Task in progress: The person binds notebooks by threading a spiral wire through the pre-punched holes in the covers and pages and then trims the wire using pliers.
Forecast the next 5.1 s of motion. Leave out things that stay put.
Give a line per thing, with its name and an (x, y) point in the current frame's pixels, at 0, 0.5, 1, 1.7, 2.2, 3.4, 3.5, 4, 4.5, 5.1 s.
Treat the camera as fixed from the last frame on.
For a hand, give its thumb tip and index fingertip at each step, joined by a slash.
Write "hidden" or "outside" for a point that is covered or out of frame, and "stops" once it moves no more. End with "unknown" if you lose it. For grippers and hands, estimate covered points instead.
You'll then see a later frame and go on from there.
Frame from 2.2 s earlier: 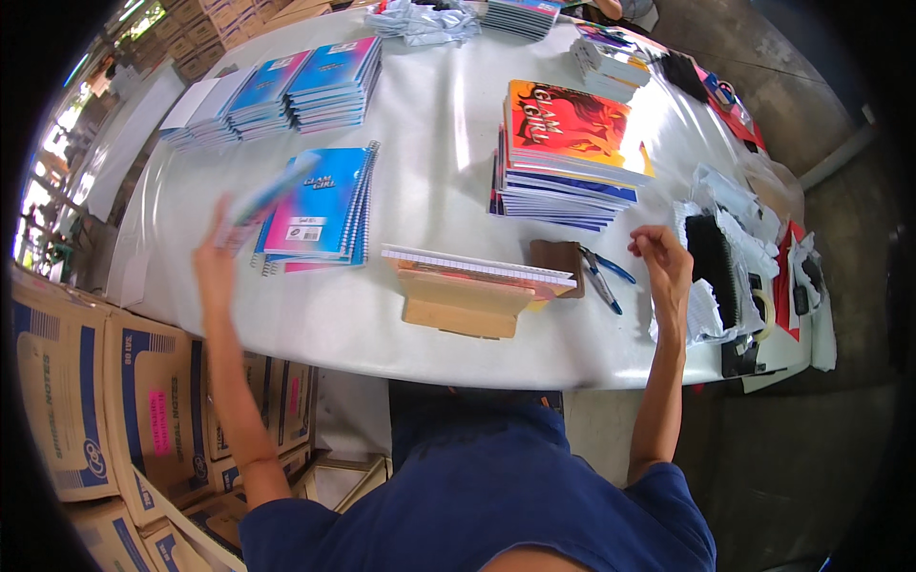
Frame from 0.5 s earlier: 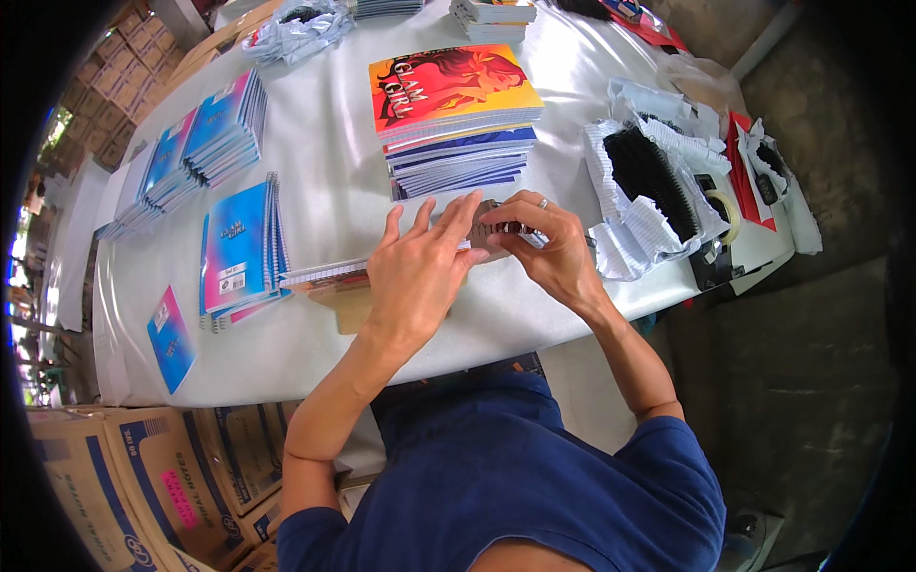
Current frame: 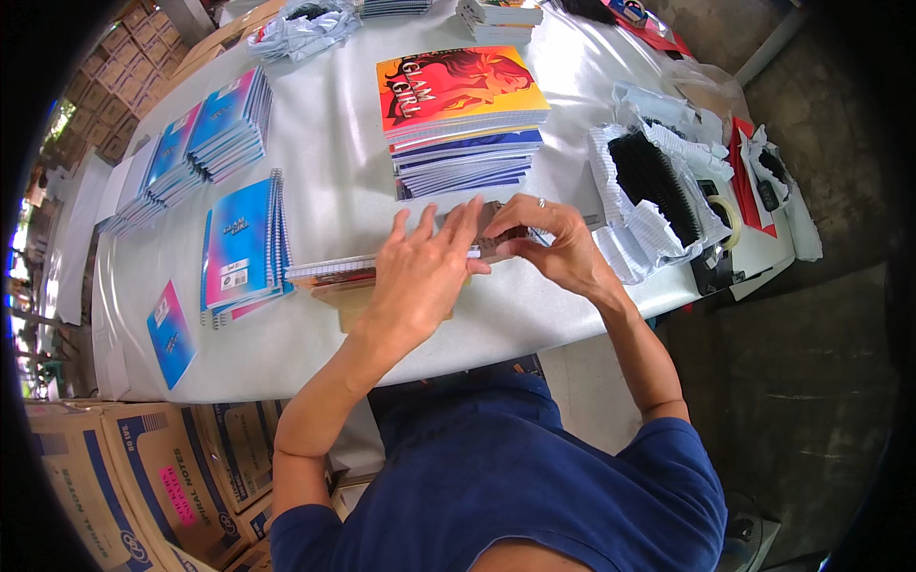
black spiral wire coil: (518, 235) (515, 246) (512, 255) (510, 257) (518, 252) (463, 248) (444, 247) (418, 249) (396, 254) (385, 245)
brown leather pad: (492, 229) (492, 229) (492, 229) (470, 238) (462, 234) (409, 241) (405, 218) (388, 219) (358, 236) (465, 221)
left hand: (477, 265)/(477, 191) (479, 267)/(458, 204) (485, 267)/(483, 211) (460, 266)/(440, 172) (450, 270)/(425, 173) (389, 273)/(349, 188) (380, 275)/(340, 192) (350, 271)/(282, 212) (338, 264)/(277, 219) (322, 257)/(337, 228)
right hand: (502, 250)/(490, 236) (509, 251)/(496, 241) (504, 265)/(494, 251) (493, 241)/(474, 231) (494, 236)/(475, 230) (421, 238)/(421, 232) (443, 180)/(420, 210) (403, 207)/(402, 225) (365, 206)/(384, 232) (476, 246)/(472, 222)

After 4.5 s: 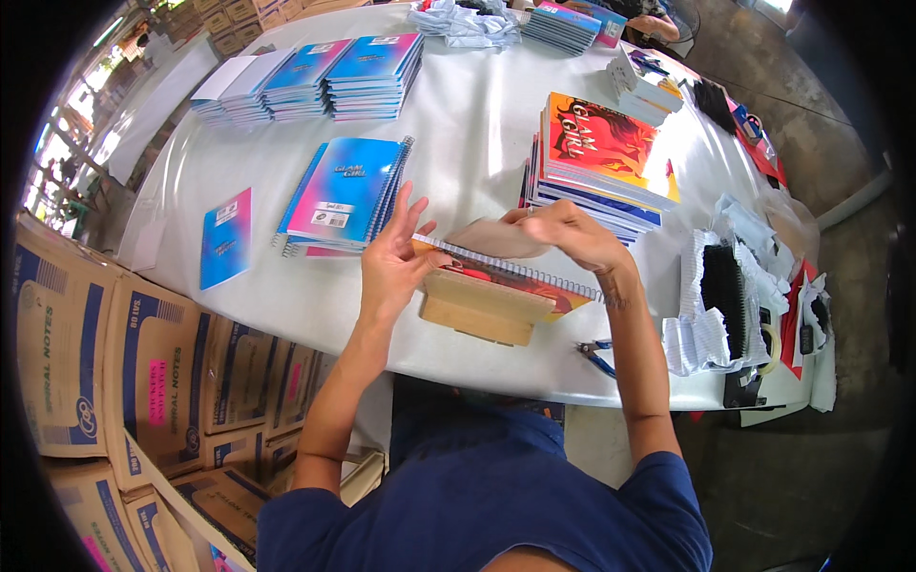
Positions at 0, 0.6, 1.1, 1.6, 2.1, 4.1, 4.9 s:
Glam Girl notebook: (501, 277) (506, 269) (471, 254) (461, 249) (449, 244) (341, 186) (341, 186)
Glam Girl notebook: (610, 144) (610, 144) (610, 144) (610, 144) (610, 144) (606, 161) (501, 271)
black spiral wire coil: (518, 270) (511, 257) (524, 273) (515, 262) (494, 251) hidden (381, 190)
brown leather pad: (497, 239) (572, 265) (593, 277) stops
blue-handled pliers: (597, 353) (597, 353) (612, 337) (547, 343) (571, 346) (651, 322) (651, 322)
left hand: (450, 253)/(409, 184) (454, 242)/(468, 221) (513, 325)/(518, 274) (508, 309)/(516, 260) (466, 281)/(483, 236) (460, 150)/(445, 106) (424, 278)/(381, 199)
right hand: (516, 216)/(510, 245) (571, 291)/(573, 269) (594, 350)/(604, 322) (533, 355)/(542, 323) (560, 350)/(553, 338) (658, 196)/(666, 187) (669, 273)/(669, 246)

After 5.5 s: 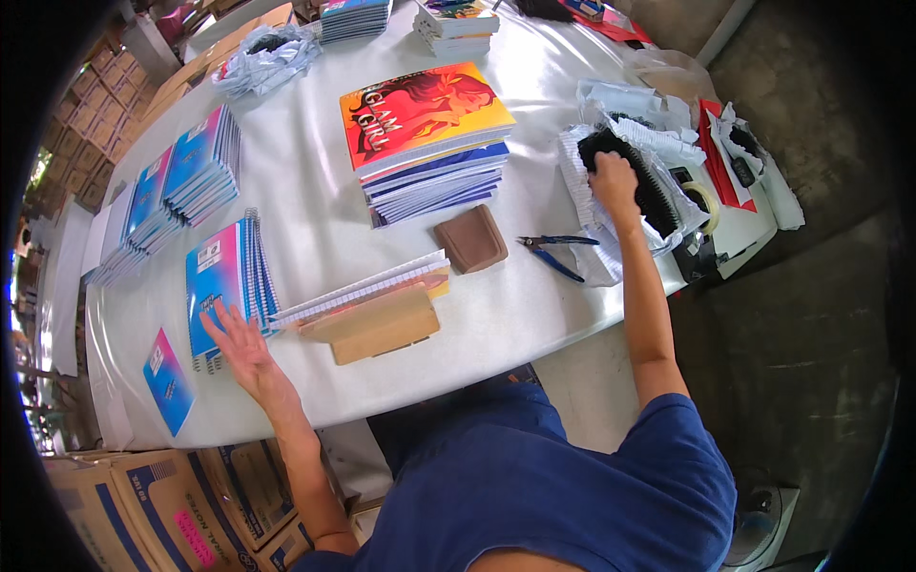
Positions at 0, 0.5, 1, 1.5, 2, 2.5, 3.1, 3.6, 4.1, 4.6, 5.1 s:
black spiral wire coil: hidden hidden hidden (561, 153) (471, 247) (484, 276) (479, 260) (498, 278) (476, 279) (467, 276) (451, 269)
brown leather pad: (471, 239) (471, 239) (471, 239) (471, 239) (471, 239) (471, 239) (442, 246) (470, 279) (441, 267) (427, 263) (396, 264)
left hand: (255, 355)/(204, 314) (254, 329)/(207, 312) (256, 330)/(204, 310) (405, 284)/(369, 220) (434, 268)/(420, 226) (464, 296)/(450, 239) (431, 295)/(399, 206) (414, 288)/(411, 229) (418, 294)/(388, 218) (401, 296)/(366, 220) (385, 301)/(343, 219)
right hand: (597, 168)/(598, 159) (583, 173)/(581, 168) (592, 168)/(591, 162) (554, 171)/(526, 150) (458, 258)/(447, 247) (490, 276)/(471, 269) (465, 258)/(438, 245) (485, 262)/(452, 269) (479, 257)/(434, 249) (460, 255)/(418, 253) (430, 242)/(404, 248)

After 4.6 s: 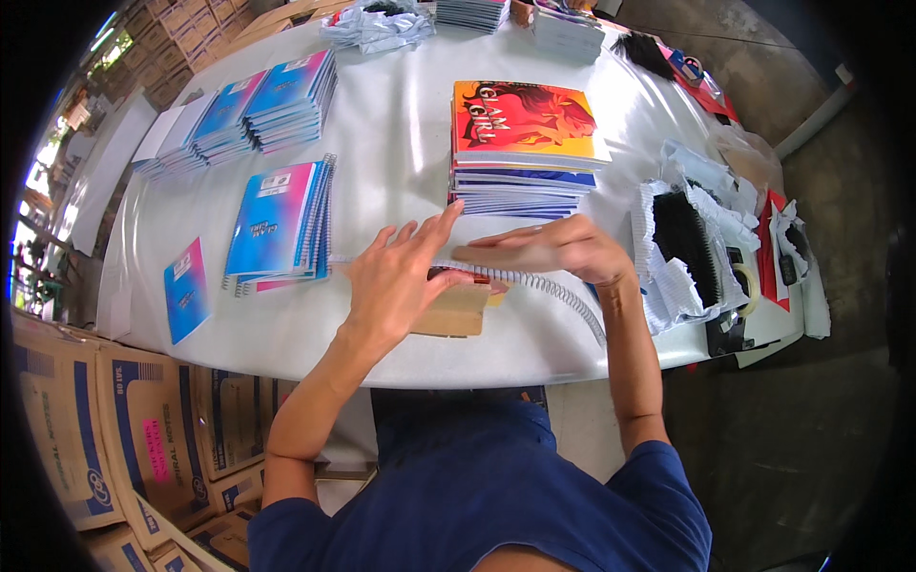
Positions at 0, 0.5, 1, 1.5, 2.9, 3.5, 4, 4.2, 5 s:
Glam Girl notebook: (425, 272) (425, 273) (421, 276) (429, 268) (407, 243) (402, 253) (400, 254) (361, 230) (274, 218)
black spiral wire coil: (537, 282) (521, 271) (492, 273) (460, 262) (458, 242) (457, 258) (455, 264) (365, 213) (315, 214)
brown leather pad: (507, 257) (476, 250) (442, 252) (417, 249) (514, 248) stops
blue-handled pliers: (607, 291) (607, 291) (607, 291) (607, 291) (593, 276) (512, 321) (483, 332) (505, 307) (598, 273)
left hand: (464, 281)/(459, 199) (448, 282)/(439, 191) (422, 280)/(406, 193) (402, 270)/(347, 181) (408, 333)/(404, 271) (441, 306)/(442, 257) (420, 307)/(439, 258) (334, 242)/(337, 188) (337, 234)/(322, 185)
right hand: (538, 260)/(496, 247) (513, 240)/(482, 238) (470, 248)/(446, 248) (433, 236)/(421, 240) (584, 296)/(593, 260) (518, 330)/(512, 303) (480, 333)/(475, 329) (514, 307)/(510, 303) (596, 130)/(603, 134)

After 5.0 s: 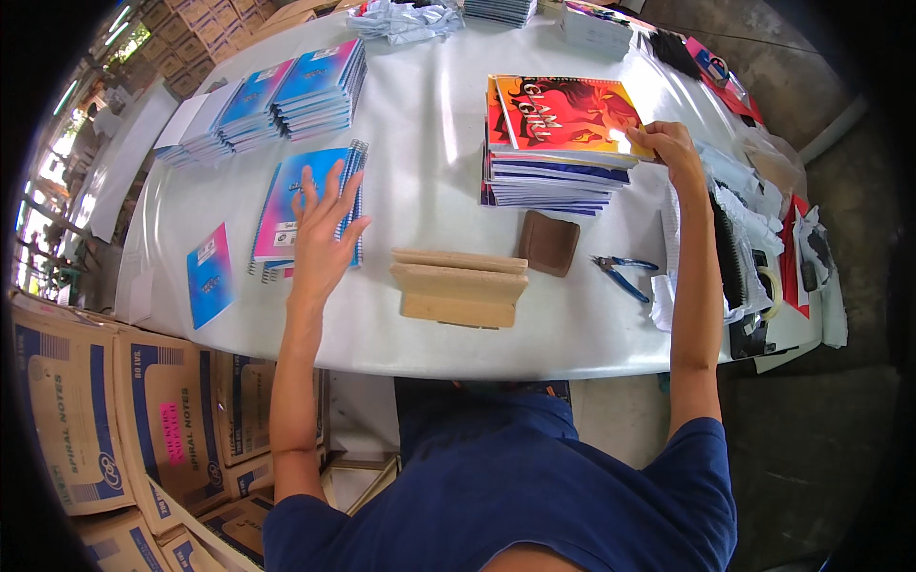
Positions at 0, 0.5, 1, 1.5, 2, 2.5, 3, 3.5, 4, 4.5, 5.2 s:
Glam Girl notebook: (567, 114) (508, 240) (469, 263) (469, 263) (469, 263) (469, 263) (459, 265) (461, 262) (460, 273) (464, 266) (466, 264)
black spiral wire coil: hidden hidden hidden hidden hidden hidden (597, 263) (604, 262) (598, 298) (587, 273) (589, 270)
left hand: (371, 221)/(357, 172) (419, 227)/(435, 197) (381, 271)/(354, 214) (343, 248)/(313, 210) (392, 231)/(356, 175) (455, 237)/(455, 177) (543, 277)/(545, 226) (545, 274)/(546, 222) (551, 312)/(572, 249) (542, 286)/(548, 195) (521, 280)/(514, 181)
right hand: (630, 129)/(636, 134) (558, 276)/(566, 259) (652, 224)/(647, 204) (680, 216)/(687, 215) (673, 218)/(674, 212) (703, 202)/(700, 196) (578, 273)/(571, 252) (581, 269)/(574, 254) (568, 257)/(568, 247) (584, 257)/(557, 247) (570, 242)/(537, 240)

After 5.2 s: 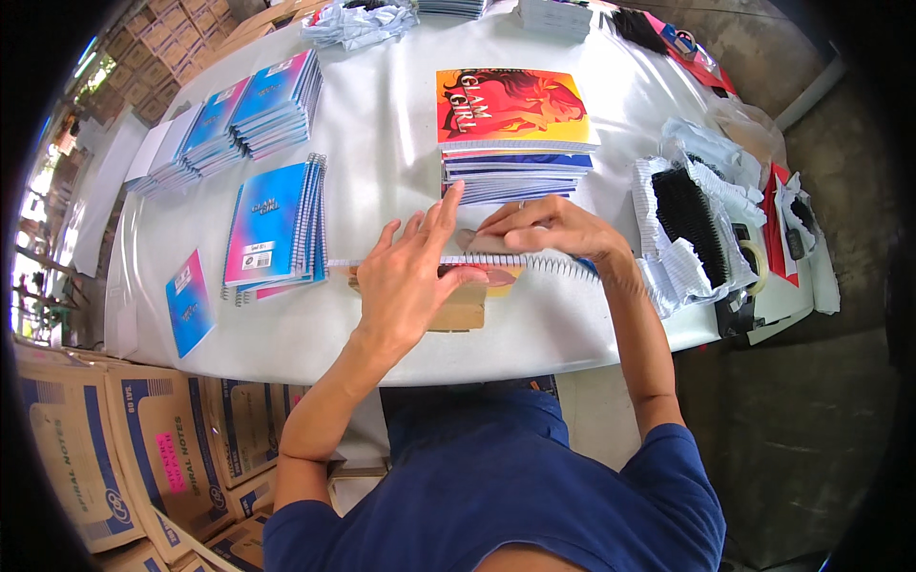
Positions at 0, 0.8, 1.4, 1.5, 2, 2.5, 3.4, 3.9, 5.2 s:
Glam Girl notebook: (425, 270) (431, 271) (426, 270) (426, 270) (427, 269) (421, 257) (412, 250) (402, 252) (260, 239)
Glam Girl notebook: (514, 107) (514, 107) (514, 107) (514, 107) (514, 107) (514, 107) (514, 107) (514, 107) (308, 171)
black spiral wire coil: (551, 265) (507, 258) (469, 257) (458, 260) (440, 258) (430, 250) (473, 258) (462, 257) hidden
brown leather pad: (494, 242) (471, 228) (420, 227) (414, 238) (390, 239) (480, 227) (505, 241) stops
blue-handled pliers: (590, 267) (590, 267) (590, 267) (590, 267) (590, 267) (590, 267) (509, 319) (496, 310) (552, 258)
left hand: (481, 282)/(460, 182) (442, 278)/(410, 182) (400, 277)/(353, 187) (398, 275)/(336, 186) (382, 264)/(306, 194) (345, 245)/(358, 212) (455, 301)/(462, 249) (433, 302)/(448, 241) (201, 217)/(215, 167)
right hand: (527, 238)/(495, 239) (492, 213)/(467, 230) (428, 220)/(422, 228) (435, 203)/(419, 224) (394, 216)/(397, 230) (484, 247)/(477, 225) (507, 338)/(492, 306) (494, 330)/(474, 300) (336, 206)/(320, 171)

